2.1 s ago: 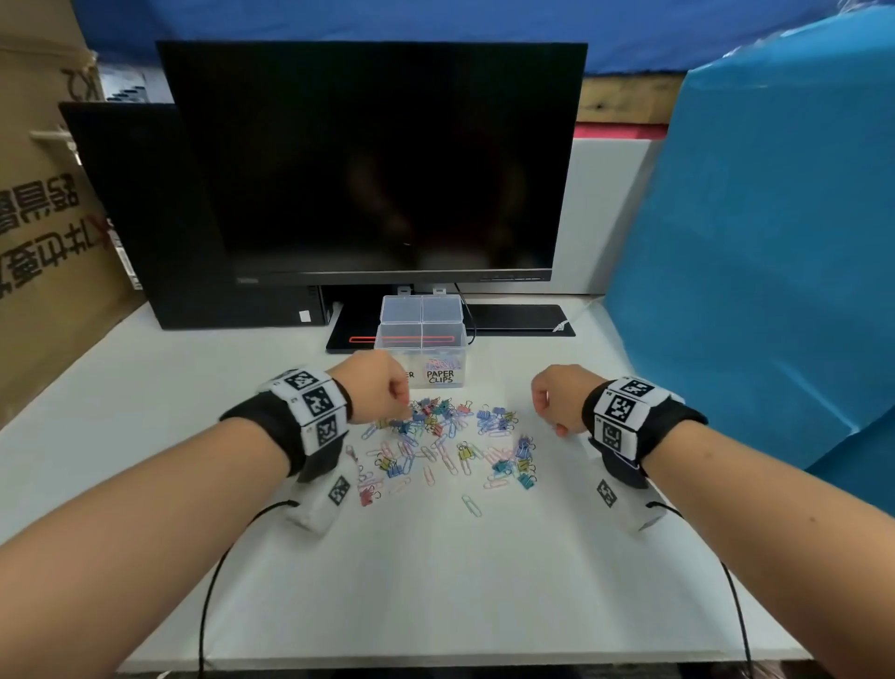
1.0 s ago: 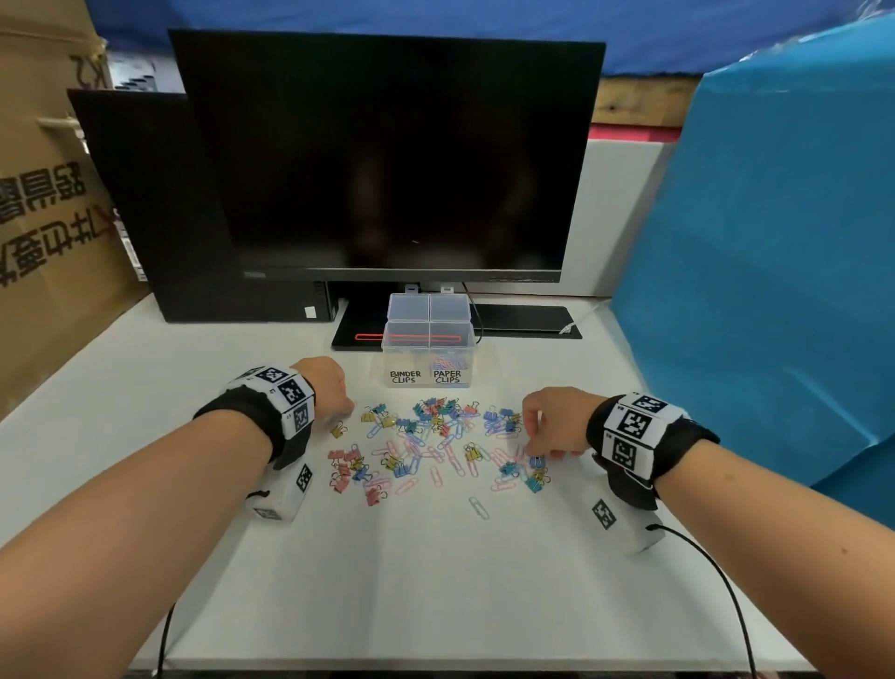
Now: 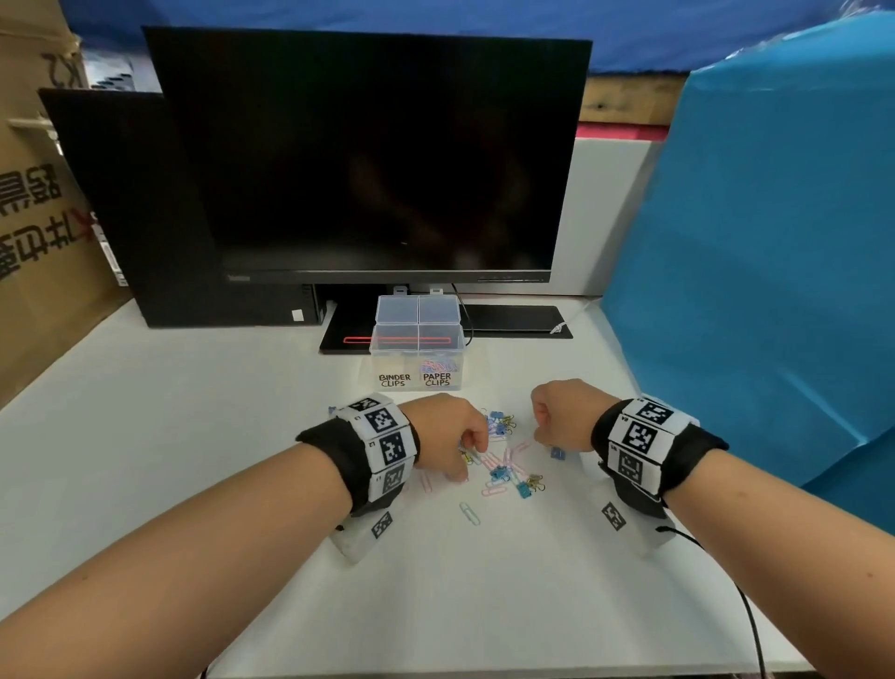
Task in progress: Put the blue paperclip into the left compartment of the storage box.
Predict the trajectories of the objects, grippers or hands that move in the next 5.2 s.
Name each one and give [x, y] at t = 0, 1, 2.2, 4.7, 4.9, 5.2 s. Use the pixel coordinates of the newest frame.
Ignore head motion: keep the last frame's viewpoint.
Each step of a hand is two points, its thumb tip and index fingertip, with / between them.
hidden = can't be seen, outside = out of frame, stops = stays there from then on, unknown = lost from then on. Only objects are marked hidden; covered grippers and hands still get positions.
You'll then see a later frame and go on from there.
left hand: [469, 467]/[484, 446] [493, 491]/[492, 449] [476, 436]/[470, 443] unknown
right hand: [536, 432]/[543, 425] [509, 481]/[497, 447] [526, 442]/[525, 442] unknown

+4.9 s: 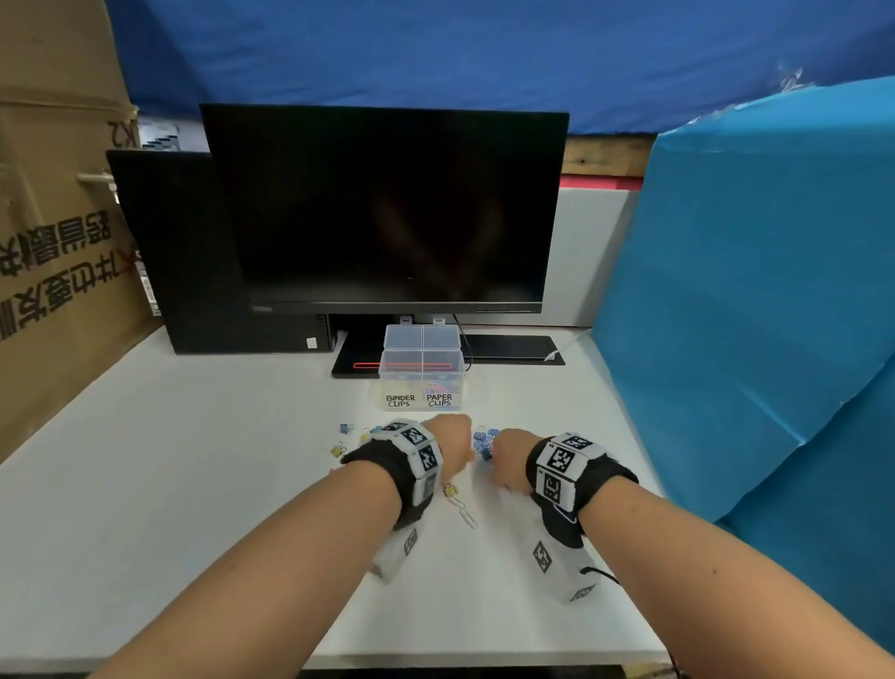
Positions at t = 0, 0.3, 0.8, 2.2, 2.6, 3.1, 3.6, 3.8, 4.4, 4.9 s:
bunch of mostly pink paperclips: hidden [508, 451] [478, 445] [461, 435] [477, 413] hidden hidden hidden hidden hidden
left hand: [465, 450]/[458, 442] [401, 428]/[410, 440] [384, 444]/[392, 457] [405, 439]/[388, 449] [370, 420]/[385, 420] [400, 418]/[372, 447] [392, 472]/[384, 462] [391, 470]/[381, 465] [402, 472]/[394, 451] [404, 474]/[390, 464]
right hand: [507, 470]/[519, 481] [502, 448]/[494, 445] [465, 435]/[455, 436] [450, 429]/[446, 427] [474, 407]/[470, 412] [425, 433]/[429, 438] [396, 459]/[405, 444] [402, 460]/[413, 452] [426, 432]/[430, 436] [465, 445]/[479, 431]

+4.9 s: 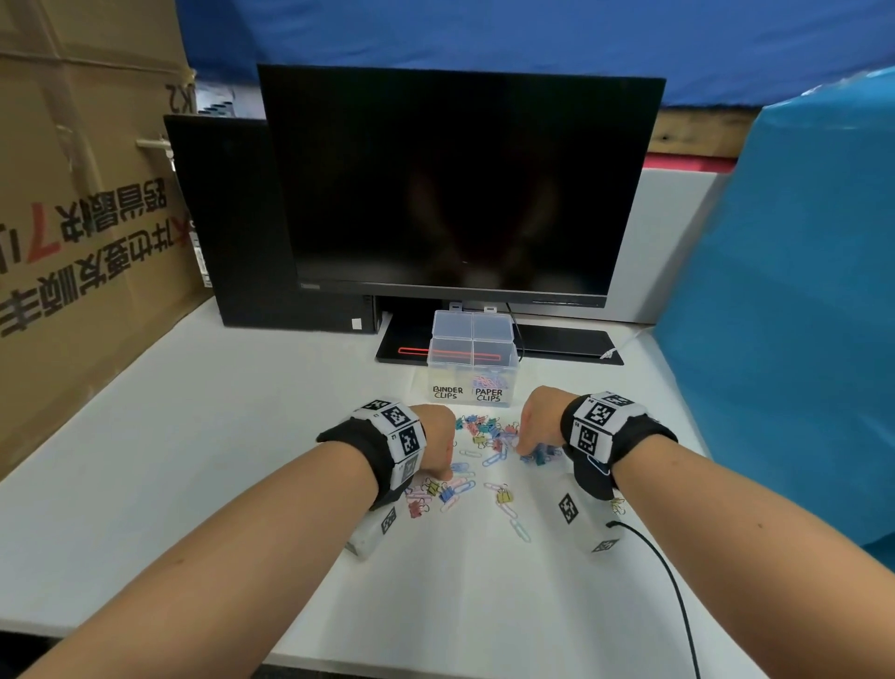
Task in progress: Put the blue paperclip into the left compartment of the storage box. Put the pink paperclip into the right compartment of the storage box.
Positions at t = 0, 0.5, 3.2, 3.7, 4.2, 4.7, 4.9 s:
left hand: [451, 472]/[437, 461] [446, 470]/[440, 461] [506, 327]/[510, 336] [490, 412]/[501, 405] [482, 409]/[490, 420] [482, 415]/[499, 411] [491, 427]/[511, 427]
right hand: [516, 447]/[530, 431] [466, 494]/[460, 449] [521, 363]/[521, 356] [540, 412]/[531, 408] [552, 419]/[536, 421] [558, 443]/[547, 431] [554, 445]/[548, 439]

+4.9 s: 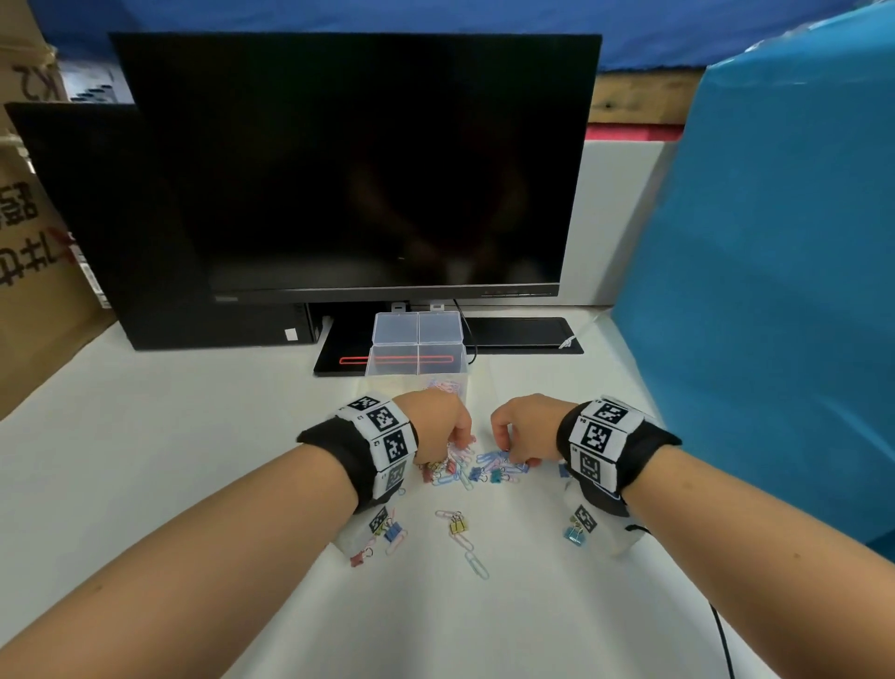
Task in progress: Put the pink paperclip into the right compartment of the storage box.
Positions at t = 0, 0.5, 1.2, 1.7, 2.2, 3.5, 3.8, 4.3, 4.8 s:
bunch of blue and pink paperclips: hidden hidden hidden hidden hidden [520, 418] [552, 435] hidden hidden
left hand: [441, 444]/[465, 440] [470, 424]/[479, 429] [532, 427]/[530, 415] [454, 464]/[475, 441] [468, 470]/[475, 447] [424, 425]/[441, 420] [480, 482]/[459, 455] [474, 469]/[454, 471] [376, 454]/[387, 450]
right hand: [513, 456]/[506, 450] [559, 439]/[556, 436] [576, 439]/[567, 432] [508, 478]/[492, 446] [498, 468]/[491, 459] [517, 437]/[518, 429] [519, 425]/[533, 429] [517, 495]/[534, 498] [502, 444]/[493, 454]

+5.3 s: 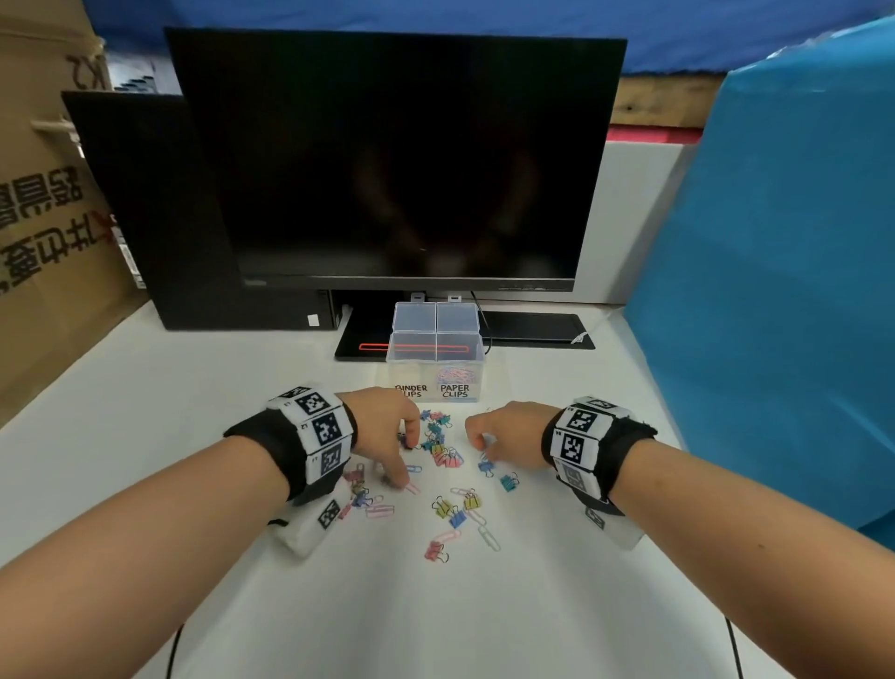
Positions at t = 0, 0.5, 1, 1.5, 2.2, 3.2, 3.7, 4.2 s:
left hand: [414, 479]/[415, 445] [420, 476]/[414, 466] [407, 405]/[404, 426] [387, 396]/[393, 395] [435, 402]/[443, 420] [422, 422]/[430, 411] [394, 493]/[382, 454] [395, 460]/[372, 475]
right hand: [488, 452]/[486, 449] [482, 458]/[486, 449] [529, 413]/[518, 424] [547, 402]/[526, 396] [508, 448]/[505, 451] [452, 440]/[458, 437] [459, 491]/[454, 458] [457, 483]/[470, 483]

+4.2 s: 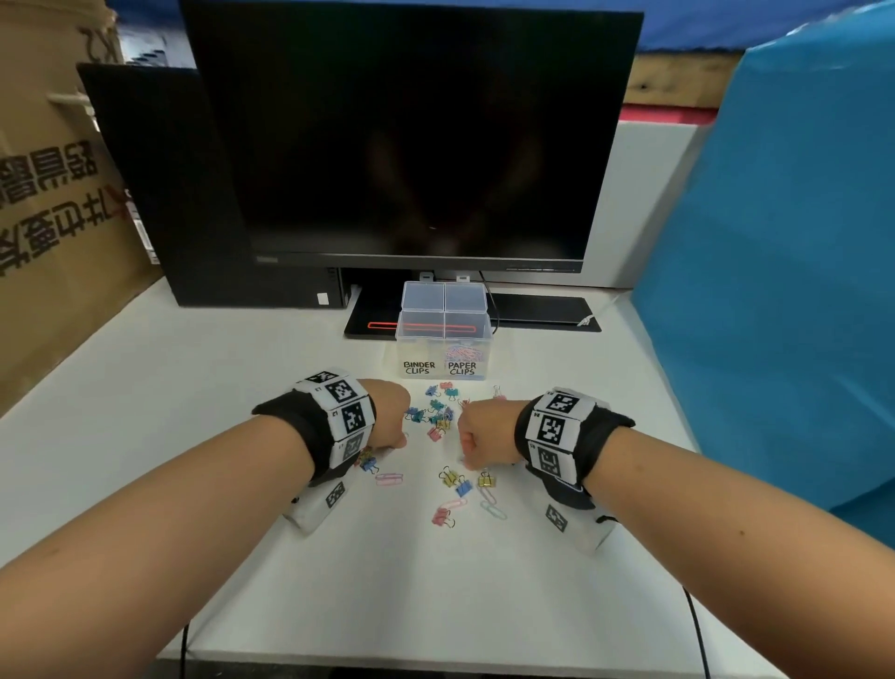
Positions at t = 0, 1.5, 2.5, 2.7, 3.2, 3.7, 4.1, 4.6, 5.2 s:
bunch of blue and pink paperclips: hidden [377, 421] hidden hidden [382, 443] [404, 445] [419, 463] hidden hidden
yellow binder clip: [485, 479] [485, 479] [485, 479] [485, 479] [485, 479] [485, 479] [492, 495] [487, 479] [487, 479]
left hand: [404, 432]/[382, 444] [384, 421]/[380, 415] [406, 477]/[393, 461] [405, 474]/[388, 473] [406, 430]/[397, 440] [425, 432]/[438, 442] [437, 460]/[436, 465] [473, 484]/[436, 486] [434, 473]/[420, 478]
right hand: [464, 455]/[476, 455] [480, 467]/[474, 487] [484, 475]/[484, 461] [489, 465]/[491, 469] [512, 445]/[515, 456] [488, 466]/[469, 475] [513, 471]/[498, 480] [508, 498]/[513, 486] [515, 472]/[514, 463]

